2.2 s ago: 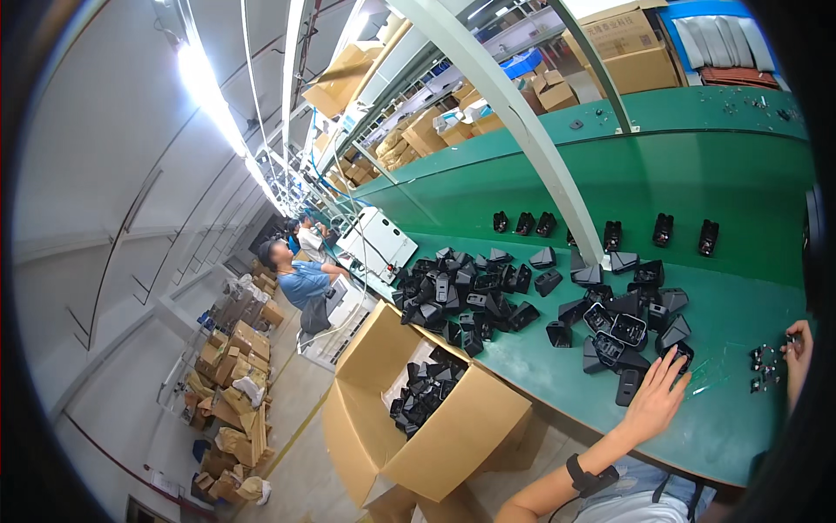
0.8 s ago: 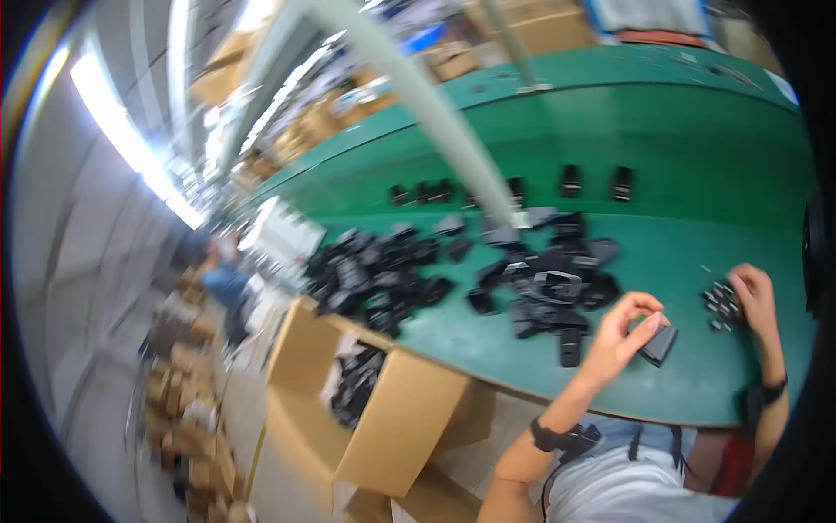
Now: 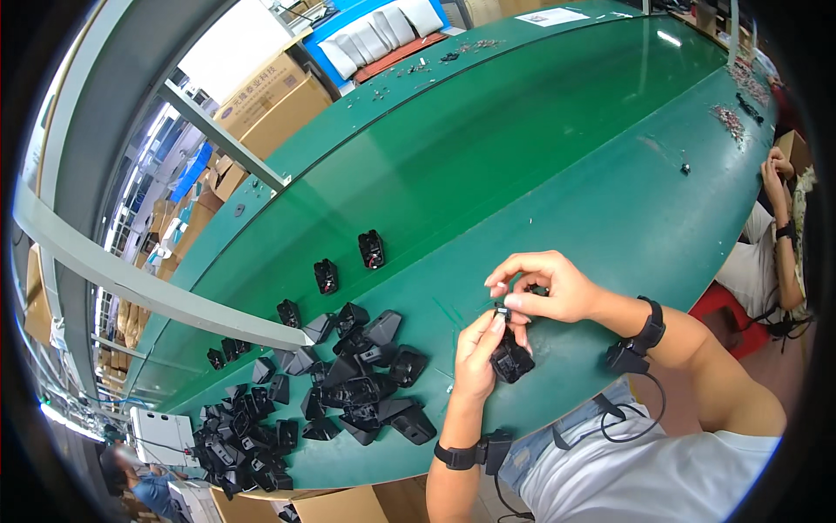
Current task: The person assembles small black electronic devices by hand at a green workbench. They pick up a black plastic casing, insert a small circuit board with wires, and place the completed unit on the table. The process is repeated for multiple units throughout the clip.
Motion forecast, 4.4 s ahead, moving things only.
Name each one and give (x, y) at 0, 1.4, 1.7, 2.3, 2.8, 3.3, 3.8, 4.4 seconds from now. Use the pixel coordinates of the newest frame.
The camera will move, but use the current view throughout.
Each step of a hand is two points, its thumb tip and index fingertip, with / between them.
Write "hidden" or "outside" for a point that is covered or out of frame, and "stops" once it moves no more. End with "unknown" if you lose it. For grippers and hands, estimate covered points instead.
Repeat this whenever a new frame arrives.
black plastic casing: (511, 358) (480, 335) (473, 318) (501, 295) (495, 297) (481, 294) (491, 311) (458, 321)
small circuit board with wires: (502, 310) (491, 331) (490, 335) (503, 312) (500, 318) (485, 312) hidden hidden
left hand: (496, 317)/(521, 315) (439, 311)/(455, 300) (456, 336)/(445, 320) (505, 340)/(477, 298) (516, 336)/(454, 307) (505, 328)/(444, 303) (511, 332)/(472, 309) (486, 332)/(437, 311)
right hand: (505, 296)/(495, 289) (507, 326)/(502, 320) (500, 334)/(496, 326) (514, 305)/(510, 301) (506, 323)/(506, 316) (506, 331)/(488, 312) (512, 331)/(504, 324) (483, 316)/(473, 321)

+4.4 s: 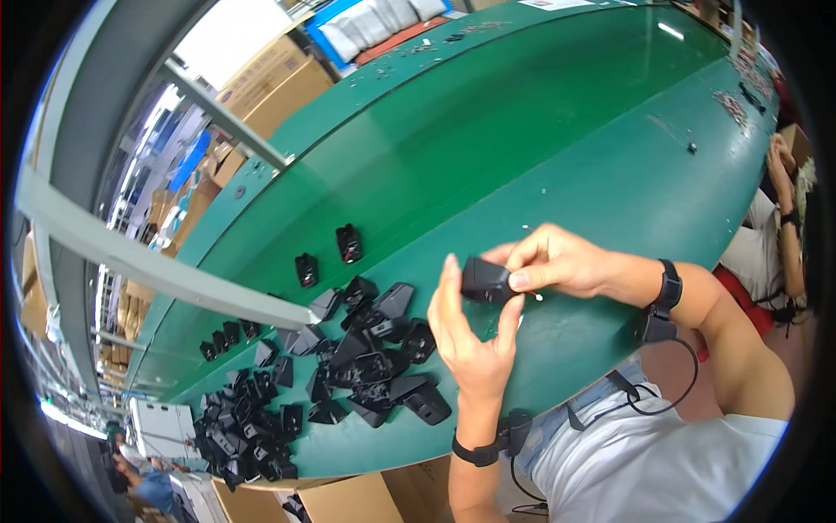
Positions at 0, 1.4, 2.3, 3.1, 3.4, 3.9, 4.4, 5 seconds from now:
black plastic casing: (487, 280) (368, 234) stops
black plastic casing: hidden (524, 263) (543, 243) (553, 241) (559, 240) (554, 257) (556, 268) (388, 208)
small circuit board with wires: hidden (549, 241) (550, 249) (546, 285) (542, 291) hidden hidden hidden
left hand: (510, 299)/(460, 275) (529, 287)/(489, 235) (554, 297)/(504, 243) (560, 301)/(516, 244) (559, 301)/(523, 240) (558, 307)/(519, 239) (567, 301)/(529, 234) (417, 303)/(390, 291)
right hand: (507, 280)/(496, 288) (558, 241)/(551, 231) (558, 252)/(554, 248) (555, 285)/(555, 278) (552, 289)/(547, 283) (562, 312)/(551, 297) (561, 298)/(556, 298) (416, 235)/(416, 217)

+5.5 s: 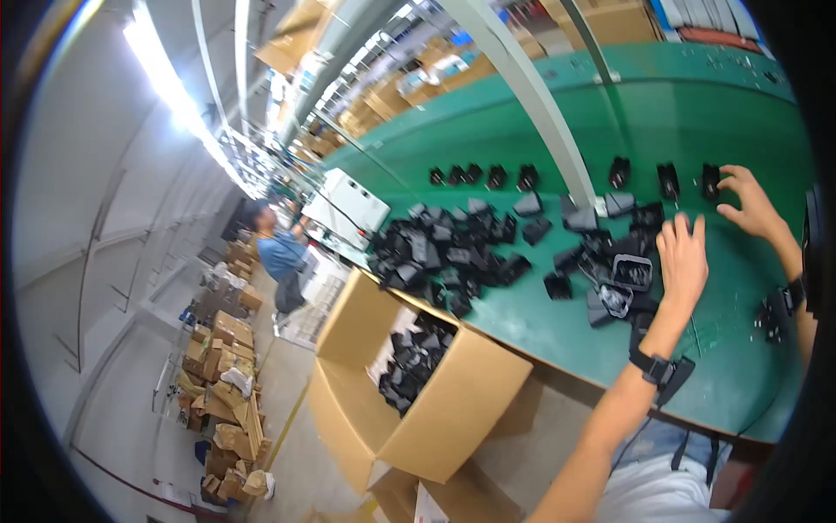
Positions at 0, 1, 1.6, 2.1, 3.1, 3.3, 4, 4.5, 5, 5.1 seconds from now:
black plastic casing: (712, 182) (667, 174) stops
black plastic casing: (683, 225) (648, 307) (764, 294) (773, 304) (767, 322) (769, 312) (767, 313) (762, 325) (770, 310) (776, 312)
small circuit board with wires: hidden (778, 323) (776, 285) (775, 305) (762, 319) (760, 332) (746, 337) hidden hidden hidden
left hand: (695, 240)/(694, 217) (614, 265)/(655, 266) (752, 315)/(754, 274) (754, 333)/(765, 297) (753, 317)/(752, 323) (753, 284)/(752, 316) (753, 277)/(748, 326) (753, 287)/(742, 330) (756, 283)/(756, 282) (761, 304)/(760, 288)
right hand: (728, 216)/(728, 194) (773, 336)/(774, 320) (778, 295)/(777, 283) (778, 303)/(773, 297) (764, 332)/(766, 322) (761, 340)/(766, 330) (747, 349)/(754, 343) (741, 357)/(746, 342) (750, 369)/(754, 346) (759, 365)/(762, 350)

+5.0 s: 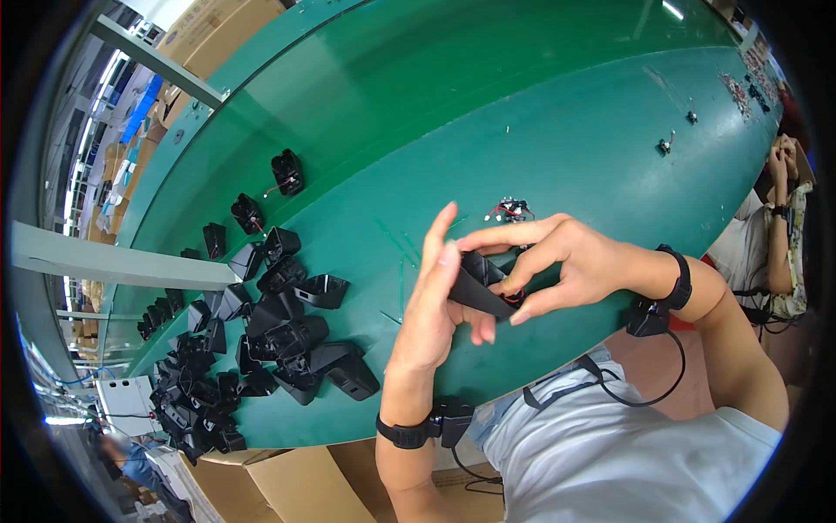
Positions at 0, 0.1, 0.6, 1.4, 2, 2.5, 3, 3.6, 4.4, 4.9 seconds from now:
black plastic casing: (481, 285) (479, 304) (382, 406) (286, 431) (323, 156) (304, 144) stops
black plastic casing: (324, 292) (324, 292) (324, 292) (324, 292) (319, 300) (370, 286) (447, 274) (484, 279) (474, 277) (476, 270)
small circuit board with wires: hidden hidden hidden hidden hidden hidden (500, 213) (499, 240) (502, 238) (506, 251)
left hand: (441, 240)/(457, 213) (470, 261)/(466, 219) (438, 248)/(466, 231) (318, 250)/(354, 223) (358, 301)/(319, 290) (382, 292)/(366, 295) (455, 244)/(444, 227) (503, 257)/(491, 238) (494, 266)/(480, 244) (500, 265)/(478, 238)
right hand: (523, 323)/(506, 299) (532, 322)/(522, 301) (499, 292)/(495, 300) (387, 289)/(392, 279) (348, 170)/(345, 149) (482, 208)/(470, 175) (497, 234)/(480, 212) (506, 257)/(494, 227) (514, 250)/(482, 233) (521, 261)/(501, 243)

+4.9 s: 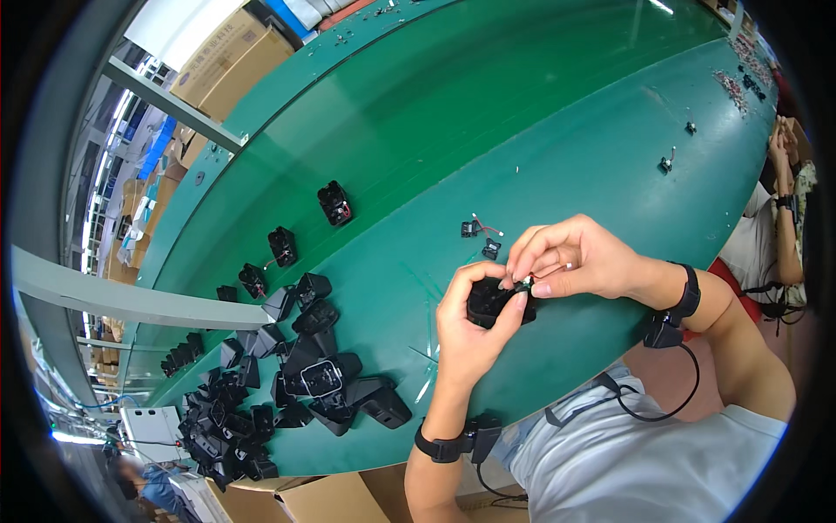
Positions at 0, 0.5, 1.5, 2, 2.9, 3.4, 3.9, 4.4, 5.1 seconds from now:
black plastic casing: (498, 303) (509, 325) (503, 287) (504, 284) (520, 282) (471, 313) (363, 189) (351, 199) (351, 199)
black plastic casing: (387, 407) (387, 407) (387, 407) (387, 407) (387, 407) (387, 407) (390, 401) (376, 402) (467, 283)
small circuit board with wires: (524, 284) (523, 296) (507, 307) (503, 303) hidden hidden hidden hidden hidden
small circuit board with wires: hidden hidden hidden hidden hidden hidden (471, 221) (468, 223) (491, 263)
left hand: (519, 297)/(498, 273) (477, 287)/(488, 272) (525, 284)/(471, 302) (525, 284)/(478, 301) (513, 293)/(488, 277) (481, 296)/(455, 267) (413, 395)/(366, 390) (396, 413)/(345, 401) (465, 305)/(446, 250)
right hand: (538, 292)/(519, 278) (534, 301)/(515, 291) (518, 317)/(520, 310) (515, 309)/(514, 304) (541, 314)/(525, 305) (503, 293)/(502, 297) (381, 208)/(372, 190) (483, 235)/(459, 226) (508, 272)/(493, 260)

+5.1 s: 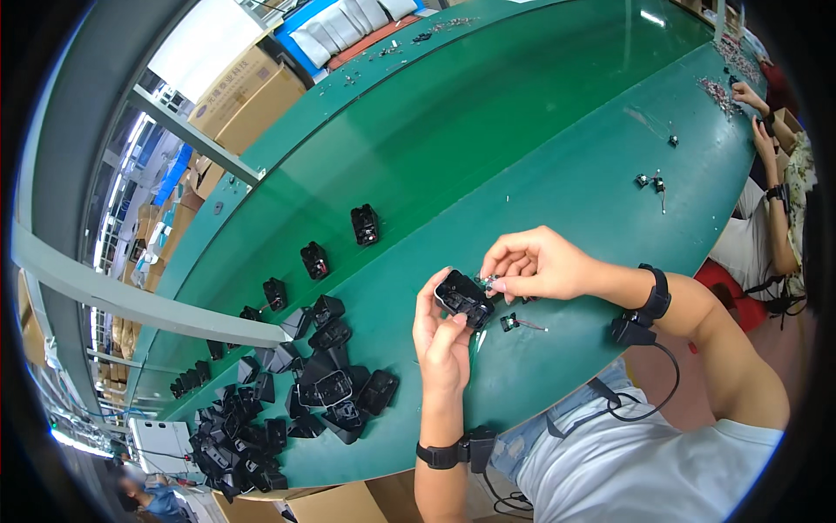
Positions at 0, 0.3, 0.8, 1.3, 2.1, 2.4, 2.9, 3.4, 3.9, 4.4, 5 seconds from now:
black plastic casing: (464, 298) (471, 302) (474, 304) (477, 302) (481, 300) (480, 297) (477, 295) (483, 301) (414, 247) (381, 220) (379, 222)
small circuit board with wires: (487, 282) (501, 298) (488, 323) (489, 319) hidden hidden hidden hidden hidden hidden hidden
left hand: (461, 316)/(445, 271) (471, 327)/(453, 275) (482, 330)/(452, 279) (484, 327)/(457, 280) (489, 319)/(465, 275) (481, 317)/(463, 278) (473, 300)/(473, 276) (467, 299)/(476, 298) (402, 375)/(377, 360) (395, 398)/(373, 380) (390, 403)/(383, 399)
right hand: (498, 287)/(485, 277) (506, 293)/(504, 286) (496, 317)/(497, 305) (498, 315)/(500, 304) (505, 312)/(509, 303) (505, 326)/(498, 311) (510, 328)/(497, 312) (507, 307)/(501, 311) (442, 267)/(434, 249) (406, 227)/(400, 213) (541, 291)/(521, 295)

